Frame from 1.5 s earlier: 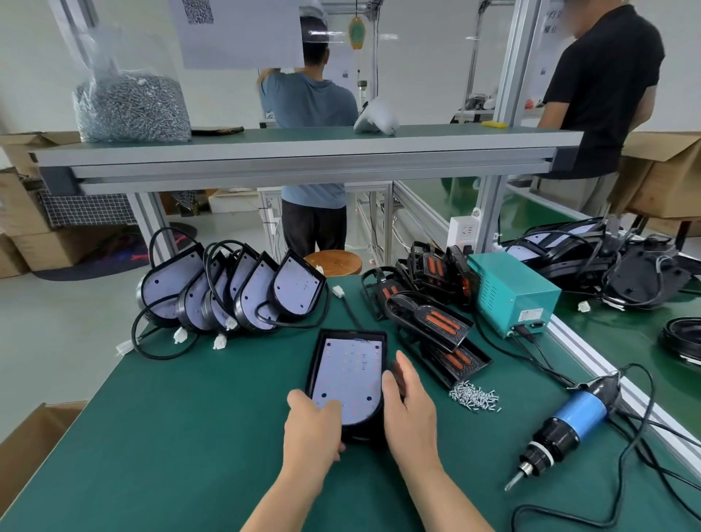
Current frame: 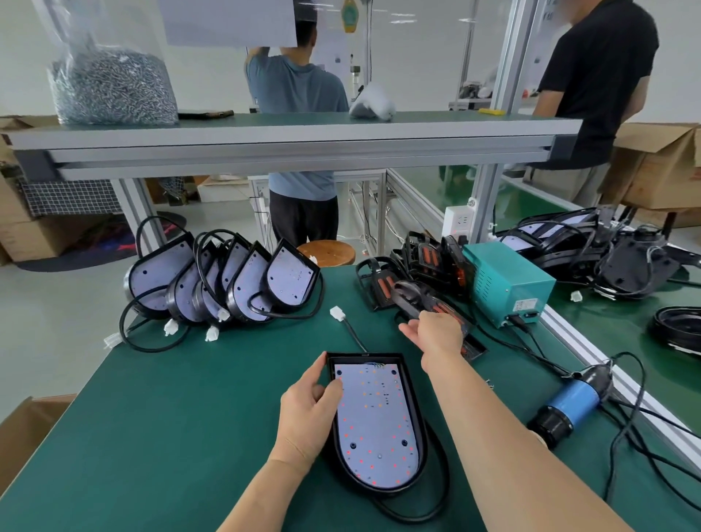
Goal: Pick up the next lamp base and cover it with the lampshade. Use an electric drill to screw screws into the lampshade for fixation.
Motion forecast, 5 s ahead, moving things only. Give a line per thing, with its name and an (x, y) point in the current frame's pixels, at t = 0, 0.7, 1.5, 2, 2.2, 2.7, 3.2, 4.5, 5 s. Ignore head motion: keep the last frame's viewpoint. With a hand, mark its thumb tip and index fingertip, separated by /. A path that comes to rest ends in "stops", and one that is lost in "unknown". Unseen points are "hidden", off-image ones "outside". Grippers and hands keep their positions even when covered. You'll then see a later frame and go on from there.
black lampshade with two orange strips: (427, 307) (398, 321) (374, 399) (380, 410) (380, 411) (380, 410) (381, 410) (394, 419) (394, 419)
metal screwdriver bit: (506, 469) (506, 469) (506, 469) (506, 469) (506, 469) (506, 469) (506, 469) (506, 469) (518, 481)
left hand: (333, 380)/(322, 349) (331, 368)/(328, 351) (323, 367)/(333, 352) (335, 369)/(344, 357) (352, 377)/(340, 353) (346, 377)/(341, 355) (339, 370)/(339, 361) (403, 369)/(404, 377) (405, 376)/(408, 383)
right hand: (420, 319)/(417, 317) (416, 332)/(423, 301) (411, 385)/(403, 344) (406, 386)/(405, 362) (412, 384)/(416, 372) (457, 373)/(452, 375) (493, 390)/(489, 389) (530, 371)/(574, 387) (536, 393)/(569, 409)

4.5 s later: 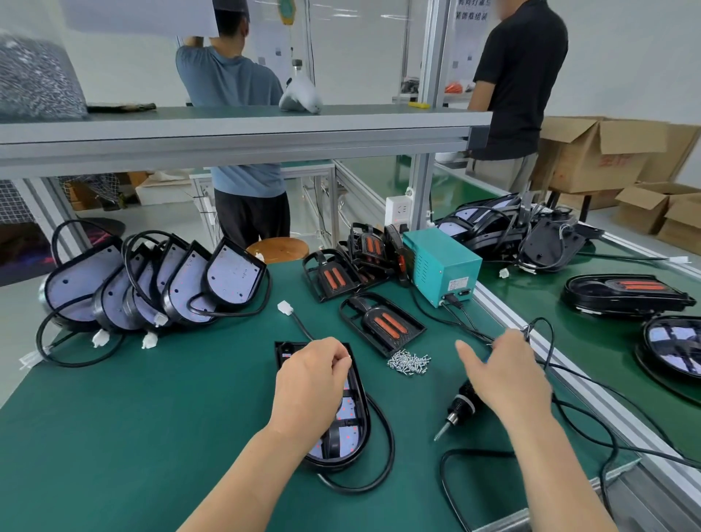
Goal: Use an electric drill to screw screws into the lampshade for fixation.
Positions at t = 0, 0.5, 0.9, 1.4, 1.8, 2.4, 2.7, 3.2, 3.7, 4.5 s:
blue and black electric screwdriver: (493, 375) (488, 363) (467, 338) (426, 308) (430, 303) (483, 275) (475, 283) (473, 284) (478, 284) (478, 293)
metal screwdriver bit: (441, 431) (451, 440) (433, 427) (417, 407) (402, 389) (376, 355) (370, 361) stops
left hand: (343, 352)/(345, 360) (346, 359)/(348, 364) (353, 357)/(358, 364) (395, 383)/(393, 388) (393, 372)/(393, 379) (348, 375)/(351, 379) (354, 371)/(358, 376) (355, 372)/(359, 374) (351, 365)/(354, 370) (350, 369)/(352, 378)
right hand: (460, 341)/(497, 351) (467, 361)/(495, 372) (476, 312)/(462, 309) (412, 293)/(417, 283) (405, 280)/(405, 277) (477, 242)/(473, 254) (462, 248)/(465, 261) (460, 250)/(463, 262) (468, 251)/(468, 264) (467, 261)/(470, 274)

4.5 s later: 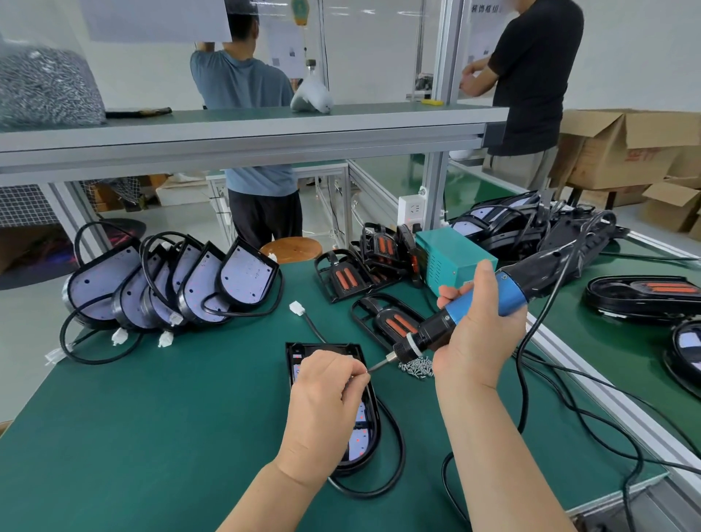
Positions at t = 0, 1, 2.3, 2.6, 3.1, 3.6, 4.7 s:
blue and black electric screwdriver: (492, 297) (430, 264) (391, 267) (397, 272) (422, 258) (531, 326) (533, 342)
metal screwdriver bit: (378, 365) (365, 342) (357, 347) (358, 349) (368, 337) (449, 391) (453, 390)
small silver screw: (368, 372) (358, 349) (354, 354) (354, 356) hidden hidden hidden
left hand: (360, 372)/(361, 381) (338, 375)/(322, 371) (343, 374)/(315, 367) (341, 373)/(316, 366) (343, 373)/(316, 366) (360, 348)/(349, 328) (409, 365)/(416, 360)
right hand: (480, 264)/(483, 276) (412, 242)/(422, 246) (367, 259)/(377, 259) (370, 269)/(380, 272) (386, 249)/(395, 240) (534, 292)/(513, 294) (538, 313)/(520, 310)

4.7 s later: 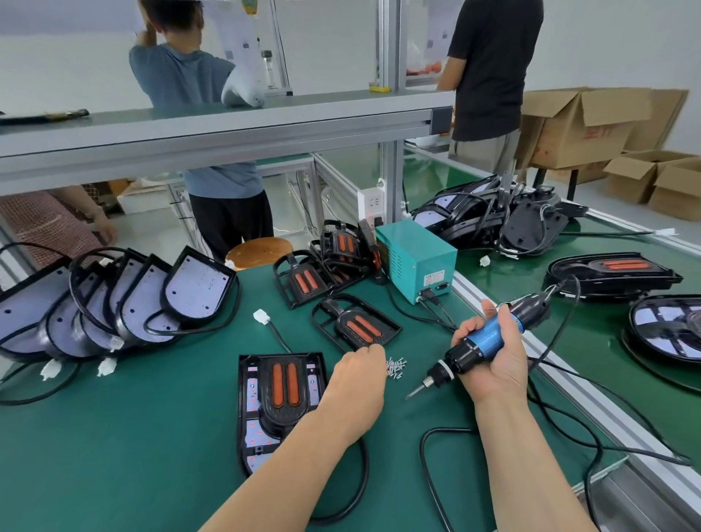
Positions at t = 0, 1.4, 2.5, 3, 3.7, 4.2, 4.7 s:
blue and black electric screwdriver: (493, 335) (423, 278) (403, 286) (379, 285) (379, 283) (369, 273) (359, 306)
metal screwdriver bit: (416, 392) (331, 365) (307, 361) (291, 370) (296, 381) (300, 380) (329, 417)
small silver screw: hidden (317, 379) (276, 376) (264, 386) (266, 400) (287, 391) (304, 432)
left hand: (370, 370)/(376, 363) (313, 390)/(315, 382) (275, 382)/(273, 382) (264, 395)/(263, 392) (269, 405)/(255, 388) (277, 404)/(262, 373) (294, 388)/(247, 381)
right hand: (495, 305)/(479, 302) (398, 246)/(404, 257) (384, 250)/(388, 263) (354, 249)/(361, 261) (354, 250)/(361, 263) (343, 244)/(352, 255) (329, 287)/(338, 296)

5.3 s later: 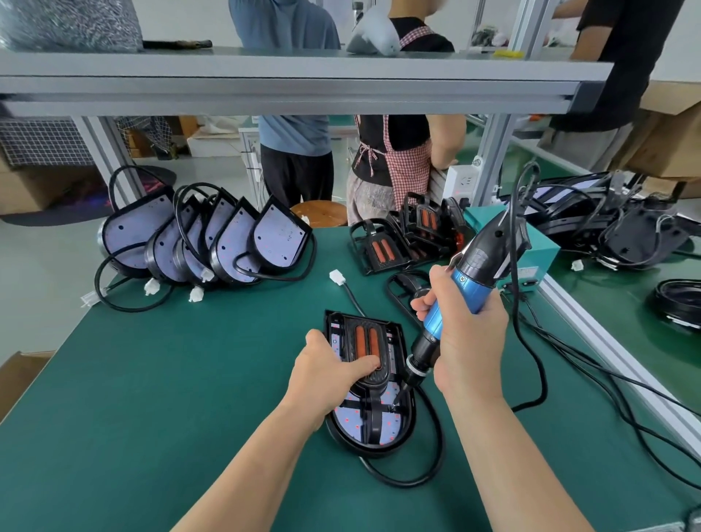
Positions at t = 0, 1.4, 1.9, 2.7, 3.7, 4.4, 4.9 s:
blue and black electric screwdriver: (466, 294) (586, 282) (576, 301) (590, 311) (567, 313) (538, 302) (534, 294)
metal screwdriver bit: (403, 392) (434, 389) (461, 413) (452, 330) (440, 341) (430, 351) (448, 347)
left hand: (376, 353)/(334, 350) (381, 355)/(322, 319) (445, 405)/(446, 395) (435, 332)/(433, 328) (429, 333)/(428, 346) (420, 346)/(419, 365) (447, 348)/(438, 372)
right hand: (433, 270)/(441, 279) (565, 245)/(569, 257) (556, 268)/(560, 281) (583, 271)/(580, 287) (557, 275)/(553, 284) (529, 266)/(526, 278) (523, 259)/(523, 274)

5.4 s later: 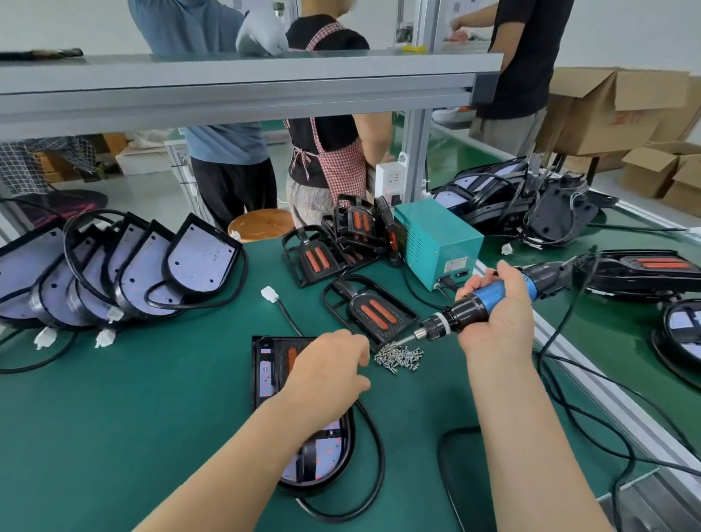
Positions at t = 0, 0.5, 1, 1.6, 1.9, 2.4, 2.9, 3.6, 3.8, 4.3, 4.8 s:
blue and black electric screwdriver: (502, 295) (512, 302) (507, 294) (455, 279) (432, 284) (409, 289) (401, 274) (332, 298) (322, 301) (277, 313) (296, 297)
metal screwdriver bit: (405, 341) (415, 341) (402, 341) (334, 351) (317, 359) (296, 363) (293, 371) (273, 425) (268, 429) (243, 450) (248, 425)
small silver screw: hidden hidden (382, 342) (315, 363) (295, 374) (272, 379) (278, 384) (264, 440) (259, 443) (236, 463) hidden
left hand: (370, 373)/(366, 355) (392, 358)/(391, 364) (371, 339)/(385, 340) (314, 378)/(319, 364) (297, 388)/(297, 374) (274, 386)/(269, 371) (236, 384)/(227, 359) (293, 365)/(259, 392) (291, 364)/(249, 393) (275, 385)/(261, 393) (288, 375)/(267, 391)
right hand: (486, 260)/(488, 274) (503, 266)/(502, 281) (499, 254)/(496, 270) (446, 235)/(442, 253) (422, 238)/(421, 253) (393, 247)/(396, 261) (377, 238)/(383, 250) (297, 276)/(311, 286) (284, 277)/(297, 279) (230, 323)/(247, 323) (252, 299)/(251, 283)

